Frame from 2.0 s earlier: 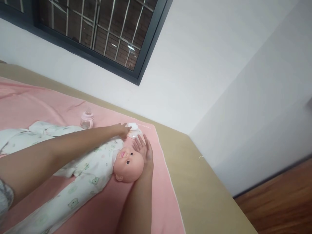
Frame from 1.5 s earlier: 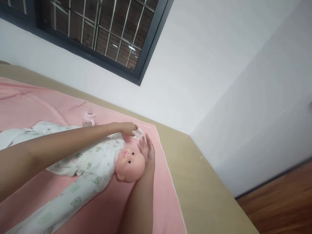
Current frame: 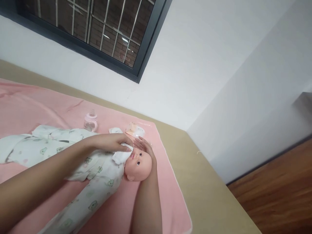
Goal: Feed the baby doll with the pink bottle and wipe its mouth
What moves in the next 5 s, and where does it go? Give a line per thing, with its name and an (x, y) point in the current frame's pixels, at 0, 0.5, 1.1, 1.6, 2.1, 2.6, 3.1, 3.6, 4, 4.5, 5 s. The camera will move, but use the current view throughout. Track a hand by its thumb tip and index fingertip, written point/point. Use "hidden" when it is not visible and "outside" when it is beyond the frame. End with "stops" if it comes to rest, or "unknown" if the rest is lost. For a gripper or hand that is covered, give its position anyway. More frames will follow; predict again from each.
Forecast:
white wipe: (122, 155) (123, 152) (124, 150) (123, 154) (122, 157) (123, 154) (125, 153) (127, 155) (129, 156) (128, 151) (124, 151)
right hand: (143, 141)/(140, 138) (145, 141)/(142, 139) (140, 145)/(140, 138) (140, 145)/(140, 138) (138, 146)/(139, 138) (137, 147)/(138, 138) (139, 147)/(139, 138) (138, 146)/(139, 138) (138, 147)/(139, 138) (138, 148)/(139, 138) (141, 146)/(140, 139)

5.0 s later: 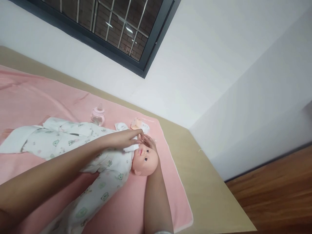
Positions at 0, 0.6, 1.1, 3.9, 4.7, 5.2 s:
white wipe: (132, 147) (133, 149) (134, 150) (138, 138) (145, 129) (142, 115)
left hand: (140, 141)/(141, 141) (136, 151)/(138, 151) (138, 152)/(139, 152) (141, 138)/(144, 134) (128, 114)/(128, 109) (103, 98)/(103, 95)
right hand: (147, 142)/(145, 135) (144, 144)/(145, 135) (145, 143)/(145, 135) (150, 137)/(146, 135) (153, 132)/(150, 133) (145, 120)/(144, 117)

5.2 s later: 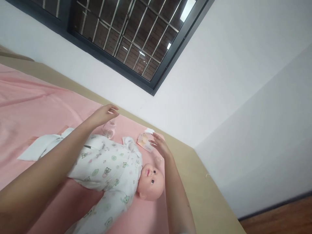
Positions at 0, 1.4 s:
white wipe: (149, 131) (145, 136)
left hand: (120, 114)/(118, 111) (112, 129)/(113, 121)
right hand: (154, 138)/(152, 134) (159, 159)/(165, 154)

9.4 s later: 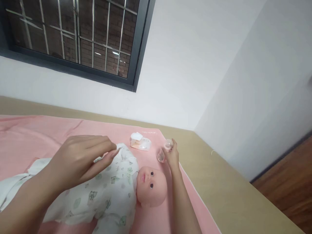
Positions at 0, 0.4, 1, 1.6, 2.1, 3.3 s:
pink baby bottle: (163, 153) (164, 152) (129, 148) (108, 135) (93, 141) (89, 145)
clear bottle cap: (169, 144) (170, 144) (142, 141) (168, 134) (160, 155) (162, 155)
left hand: (110, 153)/(107, 160) (122, 157)/(121, 160) (134, 155)/(134, 134) (110, 140)/(114, 127) (90, 146)/(93, 135) (95, 131)/(86, 119)
right hand: (164, 148)/(172, 139) (166, 147)/(173, 140) (130, 151)/(146, 128) (161, 136)/(171, 129) (157, 158)/(162, 152) (158, 154)/(165, 149)

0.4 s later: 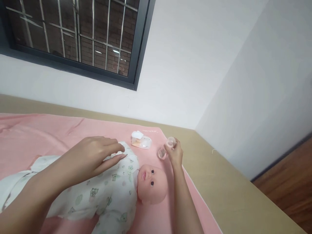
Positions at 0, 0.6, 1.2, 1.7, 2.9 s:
pink baby bottle: (165, 150) (130, 146) (109, 134) (94, 139) (91, 143)
clear bottle cap: (171, 142) (143, 139) (169, 132) (160, 154) (162, 154)
left hand: (123, 155)/(122, 158) (135, 153)/(135, 132) (111, 138)/(115, 126) (91, 144)/(94, 133) (96, 129)/(87, 117)
right hand: (166, 145)/(173, 139) (131, 149)/(147, 127) (162, 134)/(171, 127) (158, 156)/(163, 150) (159, 152)/(166, 148)

